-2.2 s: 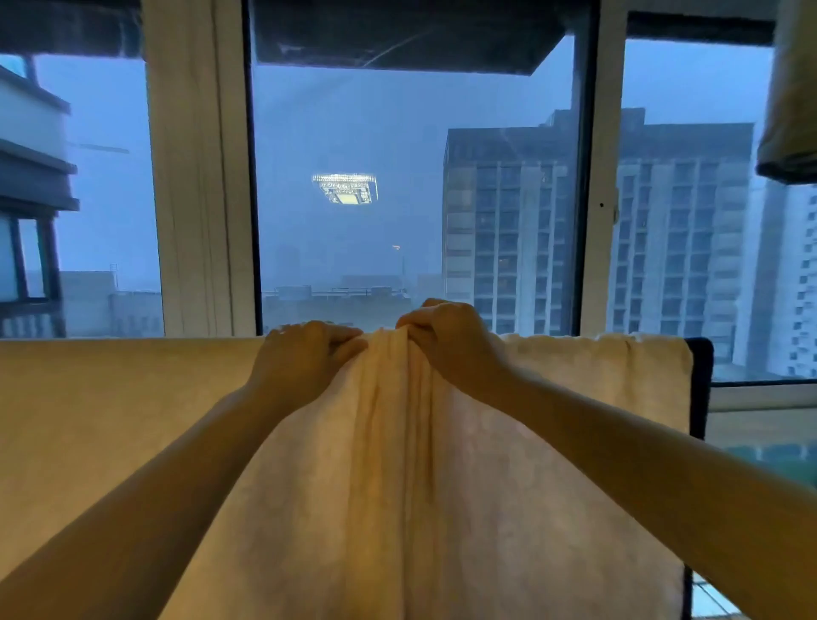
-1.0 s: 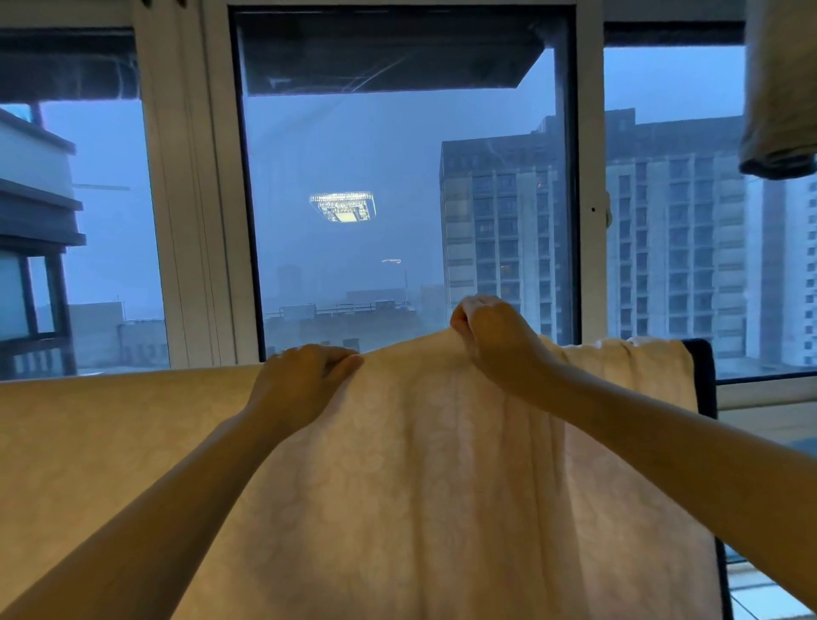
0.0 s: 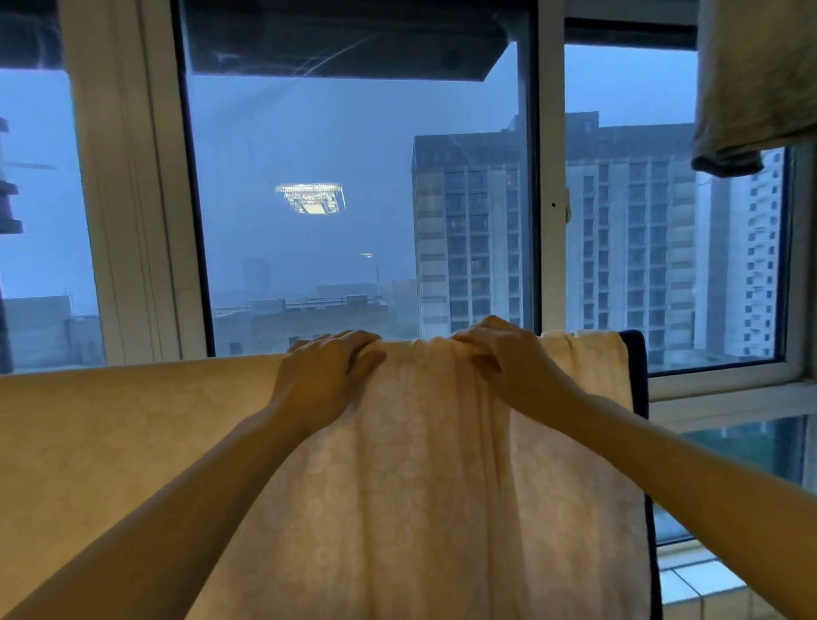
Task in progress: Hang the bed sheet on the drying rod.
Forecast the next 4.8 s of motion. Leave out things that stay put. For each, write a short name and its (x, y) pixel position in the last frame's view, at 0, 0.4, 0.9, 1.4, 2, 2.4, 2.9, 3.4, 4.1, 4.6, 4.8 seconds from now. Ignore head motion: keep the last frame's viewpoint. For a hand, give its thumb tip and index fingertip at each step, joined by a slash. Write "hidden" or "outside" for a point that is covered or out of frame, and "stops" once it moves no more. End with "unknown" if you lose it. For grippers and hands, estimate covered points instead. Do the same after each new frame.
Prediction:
beige bed sheet with dark trim: (351, 486) (380, 479) (422, 485) (429, 451) (452, 466) (485, 465) (510, 470) (515, 472) (481, 460) (486, 494) (488, 496)
left hand: (383, 344)/(382, 339) (385, 342)/(378, 342) (435, 329)/(428, 360) (427, 317)/(420, 337) (509, 326)/(486, 361) (512, 325)/(469, 354) (512, 322)/(473, 355) (513, 325)/(474, 356) (502, 280)/(487, 302) (521, 336)/(518, 339) (512, 337)/(508, 340)
right hand: (475, 350)/(453, 338) (539, 290)/(522, 292) (556, 343)/(546, 331) (558, 291)/(548, 292) (605, 333)/(587, 326) (678, 295)/(658, 301) (610, 328)/(610, 328) (658, 332)/(652, 330) (625, 274)/(629, 286) (625, 356)/(620, 335) (639, 358)/(637, 365)

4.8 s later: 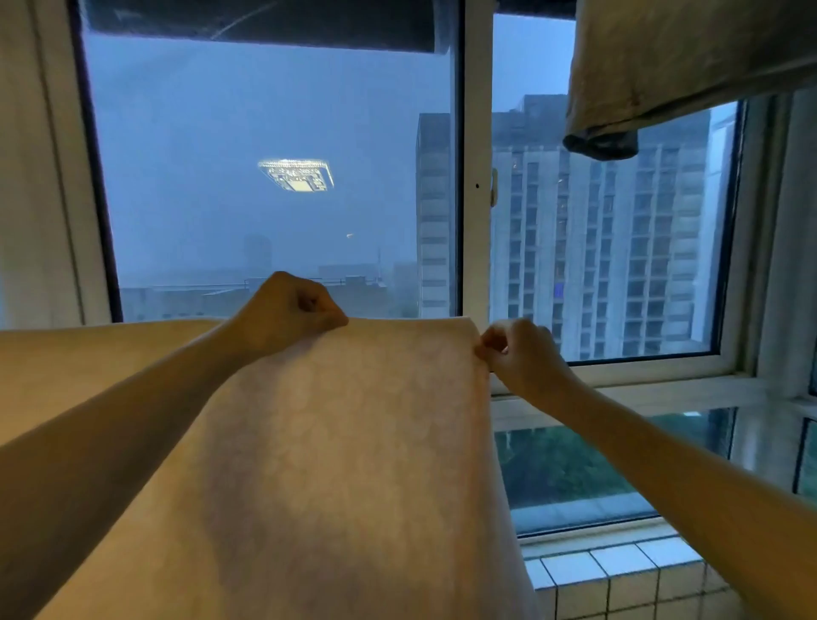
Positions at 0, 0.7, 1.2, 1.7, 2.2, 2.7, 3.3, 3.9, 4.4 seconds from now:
beige bed sheet with dark trim: (287, 473) (273, 447) (164, 454) (19, 480) outside outside outside outside outside
left hand: (341, 316)/(338, 320) (309, 311)/(308, 320) (129, 324)/(146, 324) outside outside outside outside outside outside
right hand: (477, 342)/(478, 349) (412, 312)/(407, 316) (256, 316)/(260, 323) (150, 306)/(157, 320) (119, 297)/(118, 312) (66, 324)/(66, 313) outside outside outside

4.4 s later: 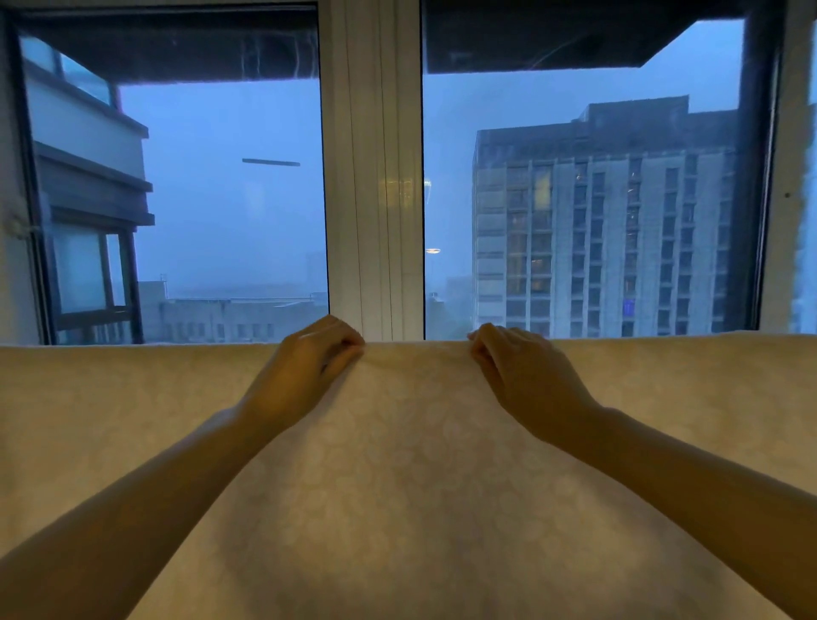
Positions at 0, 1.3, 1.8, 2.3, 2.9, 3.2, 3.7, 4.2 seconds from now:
beige bed sheet with dark trim: (408, 479) (188, 457) (156, 460) (168, 456) (84, 451) (24, 458) outside outside
left hand: (362, 346)/(366, 342) (145, 350)/(161, 347) (103, 341)/(136, 345) (107, 353)/(131, 344) (31, 357)/(61, 344) outside outside outside
right hand: (475, 349)/(478, 356) (242, 341)/(241, 343) (228, 336)/(228, 332) (230, 363)/(227, 357) (111, 348)/(114, 338) (72, 345)/(87, 344) (44, 331)/(54, 330) (37, 354)/(47, 355)

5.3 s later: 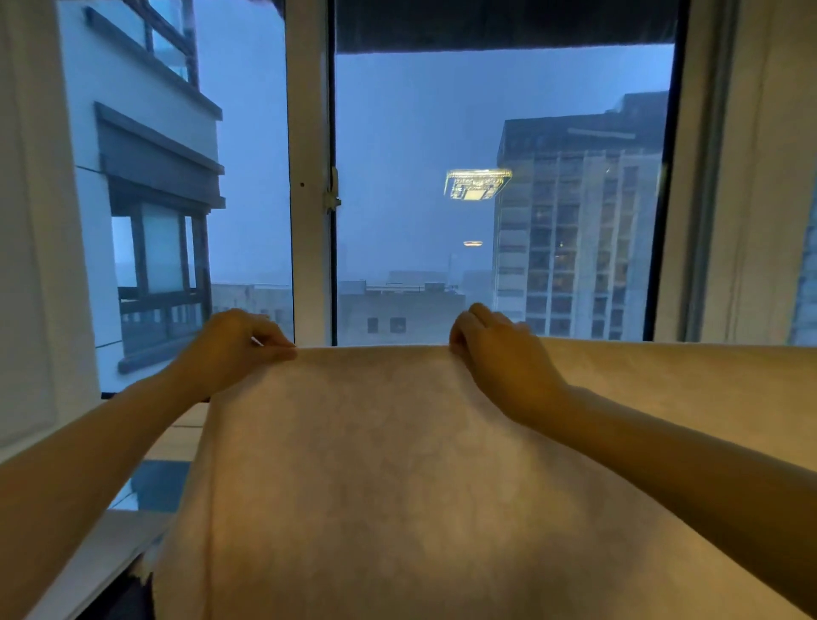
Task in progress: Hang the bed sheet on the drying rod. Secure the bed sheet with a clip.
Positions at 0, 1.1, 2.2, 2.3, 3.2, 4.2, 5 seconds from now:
beige bed sheet with dark trim: (479, 486) (447, 477) (506, 552) stops
left hand: (288, 354)/(298, 353) (192, 342)/(194, 344) outside outside unknown
right hand: (458, 342)/(453, 339) (417, 318)/(413, 315) (159, 526)/(149, 511) (96, 589)/(94, 566) unknown

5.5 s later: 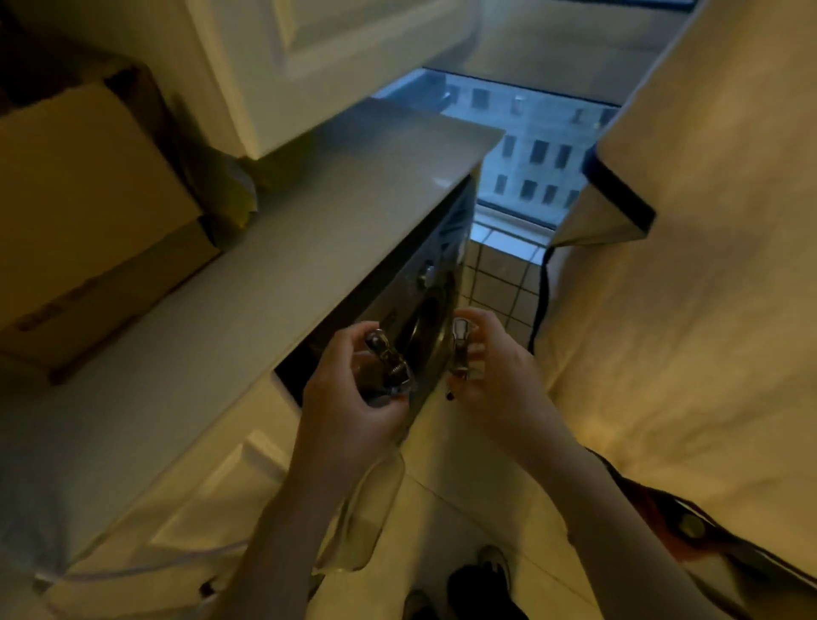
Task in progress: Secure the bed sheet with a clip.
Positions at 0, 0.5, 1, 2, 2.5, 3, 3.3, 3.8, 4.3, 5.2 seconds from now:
metal spring clip: (389, 362) (623, 380) outside outside outside outside outside outside stops
metal spring clip: (460, 349) (703, 395) outside outside outside outside outside outside outside hidden
left hand: (417, 399)/(389, 327) (663, 430)/(656, 349) outside unknown
right hand: (443, 378)/(452, 310) (686, 417)/(734, 344) outside outside outside outside outside outside outside unknown

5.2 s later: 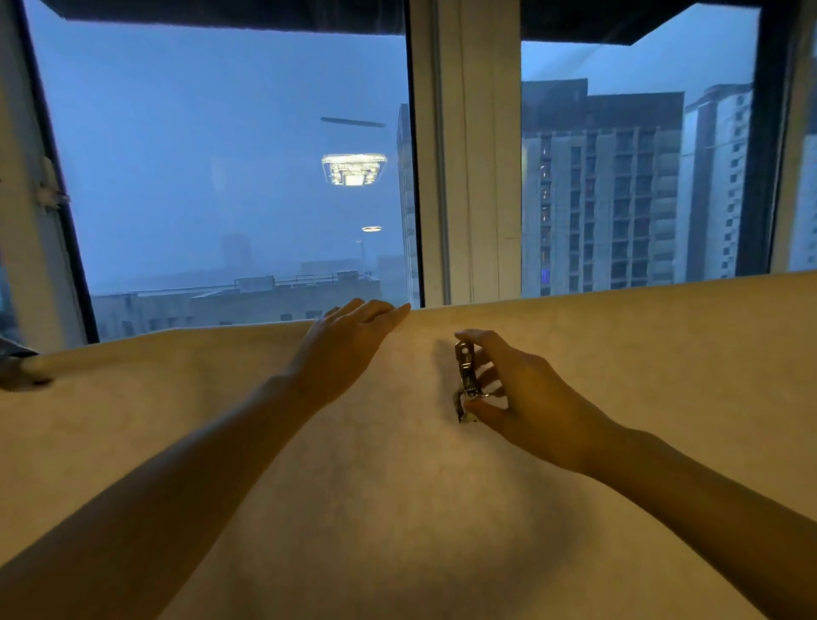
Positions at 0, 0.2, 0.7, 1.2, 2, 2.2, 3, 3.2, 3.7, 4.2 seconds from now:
metal spring clip: (467, 381) (516, 380) (610, 343) (729, 312) outside outside outside outside outside outside
left hand: (372, 344)/(400, 304) (408, 347)/(435, 304) (534, 333)/(557, 291) (609, 331)/(638, 288) (746, 317)/(769, 276) (813, 297)/outside outside outside outside outside
right hand: (457, 404)/(450, 328) (503, 402)/(498, 321) (591, 358)/(597, 294) (707, 322)/(732, 268) outside outside outside outside outside outside

